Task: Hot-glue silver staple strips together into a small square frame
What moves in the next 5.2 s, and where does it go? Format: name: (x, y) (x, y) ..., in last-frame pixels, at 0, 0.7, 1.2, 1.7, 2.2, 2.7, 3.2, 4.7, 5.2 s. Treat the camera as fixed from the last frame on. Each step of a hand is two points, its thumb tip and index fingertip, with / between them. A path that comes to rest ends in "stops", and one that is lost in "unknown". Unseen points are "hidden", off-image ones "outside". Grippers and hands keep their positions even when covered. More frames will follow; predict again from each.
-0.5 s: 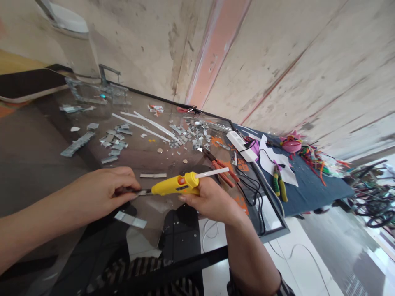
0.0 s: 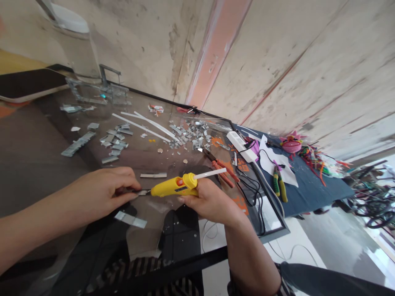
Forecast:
yellow hot glue gun: (177, 187) (177, 186) (177, 186) (178, 186) (210, 156) (227, 153) (223, 153) (223, 157) (223, 157)
right hand: (181, 199)/(178, 196) (181, 199)/(180, 197) (180, 199)/(179, 196) (182, 199)/(179, 195) (207, 171)/(211, 160) (227, 161)/(228, 156) (223, 159)/(224, 159) (155, 196)/(157, 191) (155, 197)/(157, 192)

